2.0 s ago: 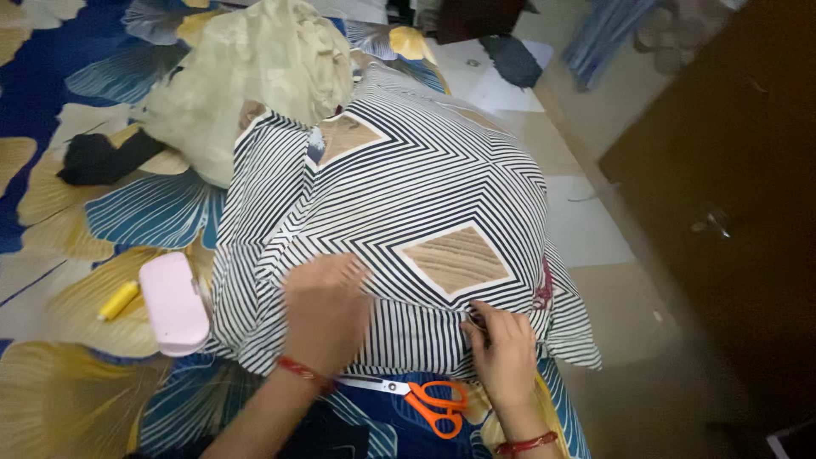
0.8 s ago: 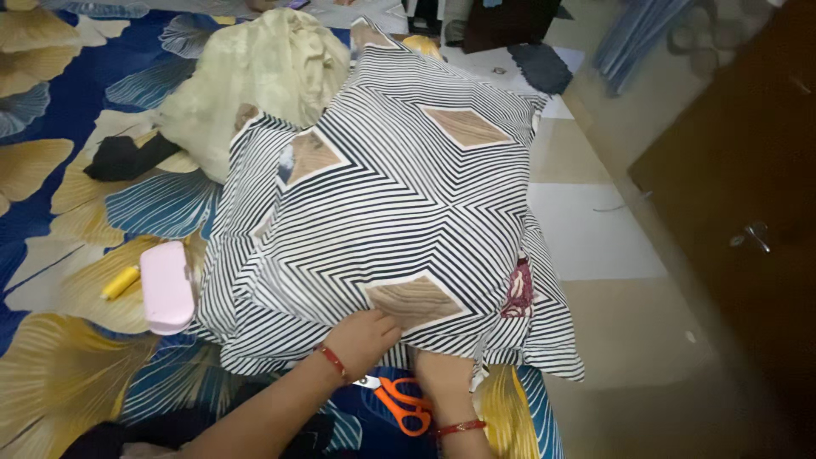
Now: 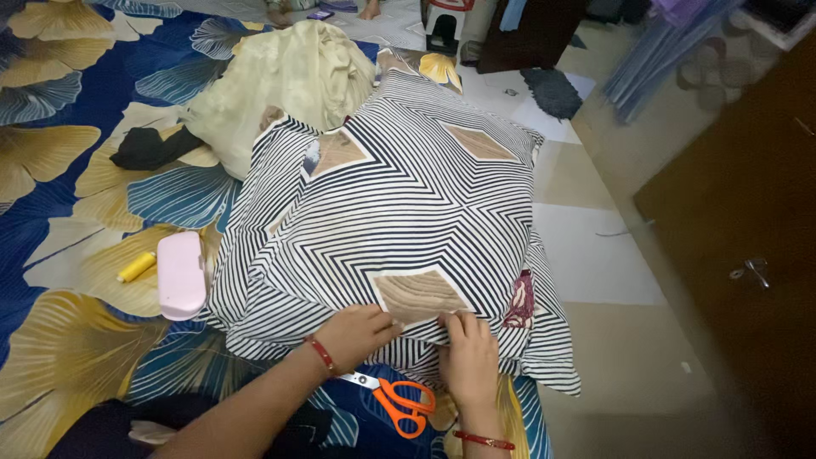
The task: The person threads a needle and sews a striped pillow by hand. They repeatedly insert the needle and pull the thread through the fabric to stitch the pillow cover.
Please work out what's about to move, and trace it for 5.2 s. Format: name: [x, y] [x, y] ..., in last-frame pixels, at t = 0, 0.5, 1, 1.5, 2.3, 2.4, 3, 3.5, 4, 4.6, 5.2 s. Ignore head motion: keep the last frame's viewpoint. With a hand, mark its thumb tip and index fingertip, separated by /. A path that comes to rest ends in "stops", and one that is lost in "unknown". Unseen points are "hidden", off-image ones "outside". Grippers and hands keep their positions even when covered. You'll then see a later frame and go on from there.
pink plastic case: [181, 275] [181, 275] [181, 275] [181, 275] [181, 275] [181, 275] [108, 274] [97, 288] hidden hidden hidden
left hand: [376, 344]/[400, 327] [327, 298]/[340, 285] [317, 298]/[326, 289] [310, 302]/[322, 284] [275, 290]/[288, 281] [226, 269]/[233, 253] [123, 299]/[96, 287] [238, 266]/[228, 233] [336, 294]/[355, 267] [317, 288]/[334, 277] [307, 291]/[314, 289]
right hand: [448, 344]/[445, 317] [445, 341]/[447, 328] [442, 349]/[446, 335] [434, 344]/[442, 342] [354, 287]/[370, 249] [345, 286]/[363, 244] [350, 283]/[368, 247] [349, 286]/[368, 247] [360, 302]/[372, 264] stops

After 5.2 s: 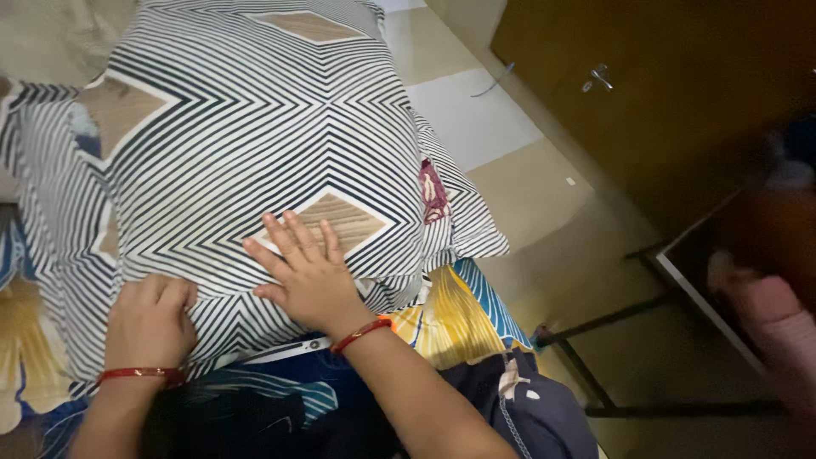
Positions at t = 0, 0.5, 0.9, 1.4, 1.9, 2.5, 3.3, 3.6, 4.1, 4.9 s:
left hand: [181, 304]/[190, 297] outside outside outside outside outside outside outside outside outside
right hand: [252, 292]/[246, 240] [242, 299]/[233, 246] [244, 300]/[234, 248] [241, 303]/[234, 249] [240, 302]/[235, 248] [201, 311]/[206, 254] outside outside outside outside

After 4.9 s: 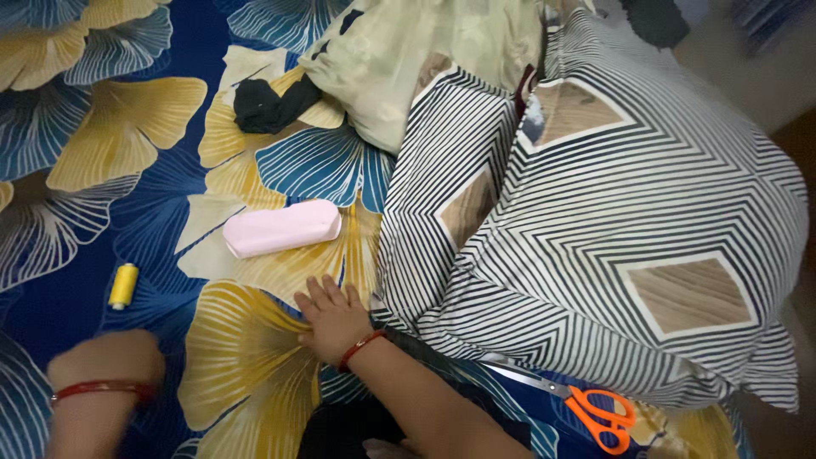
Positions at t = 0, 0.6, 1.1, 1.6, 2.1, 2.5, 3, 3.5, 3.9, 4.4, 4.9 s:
long sewing needle: hidden [451, 267] [679, 329] [815, 328] outside outside outside outside outside outside outside
thin pale thread: hidden [428, 269] [629, 332] [775, 335] [805, 322] outside outside outside outside outside outside
left hand: [151, 355]/[146, 361] [430, 278]/[425, 270] [625, 338]/[617, 341] [783, 347]/[772, 340] [795, 336]/[773, 322] [813, 312]/[787, 300] outside/[787, 272] outside/[786, 209] outside outside outside
right hand: [299, 337]/[299, 293] [445, 276]/[425, 264] [694, 321]/[674, 324] outside outside outside outside outside outside outside outside

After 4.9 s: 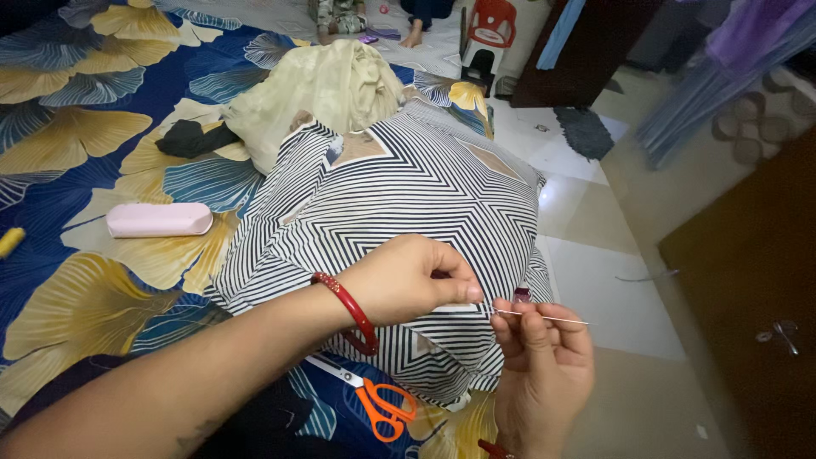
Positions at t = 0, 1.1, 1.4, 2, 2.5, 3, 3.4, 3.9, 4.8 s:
long sewing needle: [542, 317] [565, 312] [566, 314] [566, 312] [558, 288] [538, 193] [593, 185] [622, 261] [471, 270]
thin pale thread: [486, 306] [500, 290] [487, 295] [504, 320] [494, 299] [456, 244] [461, 252] [463, 287] [420, 290]
left hand: [477, 296]/[472, 298] [484, 262]/[490, 273] [461, 275]/[463, 276] [492, 341]/[491, 315] [477, 309]/[476, 302] [418, 277]/[409, 273] [393, 295]/[382, 288] [380, 278]/[391, 287] [397, 289]/[412, 290]
right hand: [536, 315]/[538, 304] [531, 318]/[547, 301] [537, 319]/[554, 303] [532, 316]/[547, 302] [528, 291]/[536, 280] [517, 189]/[526, 181] [558, 193]/[569, 184] [569, 268]/[579, 259] [454, 272]/[462, 261]

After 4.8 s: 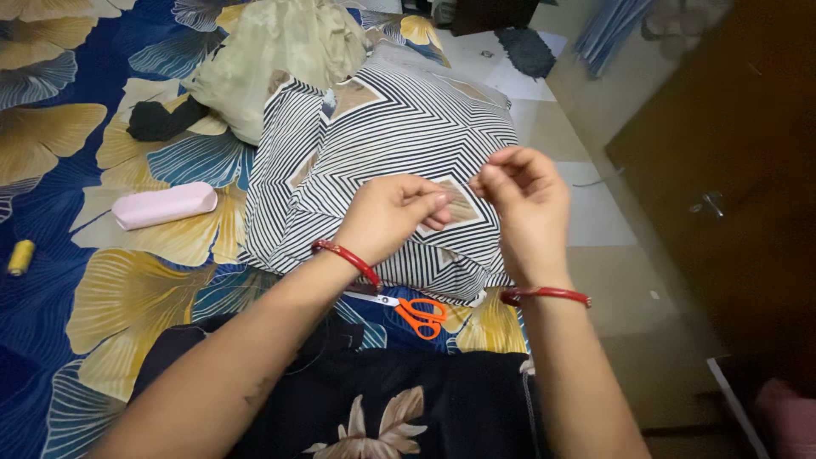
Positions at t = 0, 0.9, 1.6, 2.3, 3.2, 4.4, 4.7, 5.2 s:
long sewing needle: [502, 166] [553, 175] [614, 197] [647, 210] [677, 257] [543, 197] [556, 198] [538, 200]
thin pale thread: [460, 194] [466, 196] [506, 188] [459, 160] [546, 223] [506, 209] [521, 207] [519, 210]
left hand: [440, 198]/[449, 198] [407, 170]/[419, 140] [423, 171]/[427, 180] [290, 100]/[293, 105] [82, 134]/[94, 140] [480, 173]/[484, 169] [518, 205]/[525, 206] [518, 195]/[525, 209]
right hand: [488, 170]/[494, 160] [528, 181]/[533, 177] [604, 194]/[610, 191] [625, 203]/[631, 203] [652, 248]/[664, 243] [537, 200]/[537, 193] [539, 205]/[541, 200] [552, 197]/[547, 193]

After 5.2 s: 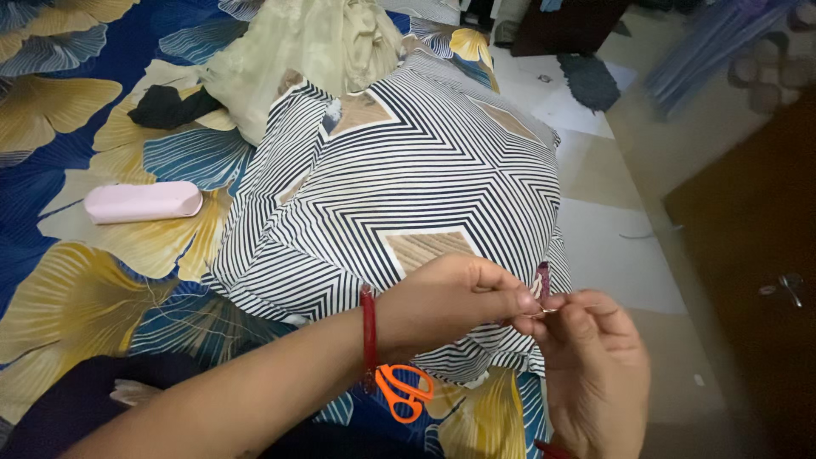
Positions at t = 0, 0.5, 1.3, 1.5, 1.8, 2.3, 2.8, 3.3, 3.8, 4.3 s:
long sewing needle: [556, 310] [601, 313] [613, 313] [602, 308] [629, 306] [661, 309] [675, 313] [641, 304] [712, 320] [657, 301]
thin pale thread: [528, 316] [539, 321] [549, 323] [544, 315] [551, 305] [542, 272] [523, 247] [510, 260] [513, 256] [580, 290]
left hand: [528, 302]/[536, 318] [536, 301]/[542, 306] [546, 336]/[536, 322] [530, 334]/[529, 324] [506, 312]/[503, 307] [444, 222]/[456, 237] [371, 147]/[382, 159] [407, 155]/[406, 180] [338, 186]/[340, 191] [319, 256]/[323, 235]
right hand: [577, 307]/[571, 300] [577, 319]/[590, 303] [572, 316]/[585, 305] [583, 307]/[595, 298] [620, 303]/[634, 299] [660, 315]/[673, 314] [672, 315]/[688, 315] [632, 306]/[643, 304] [714, 322]/[726, 320] [815, 322]/outside

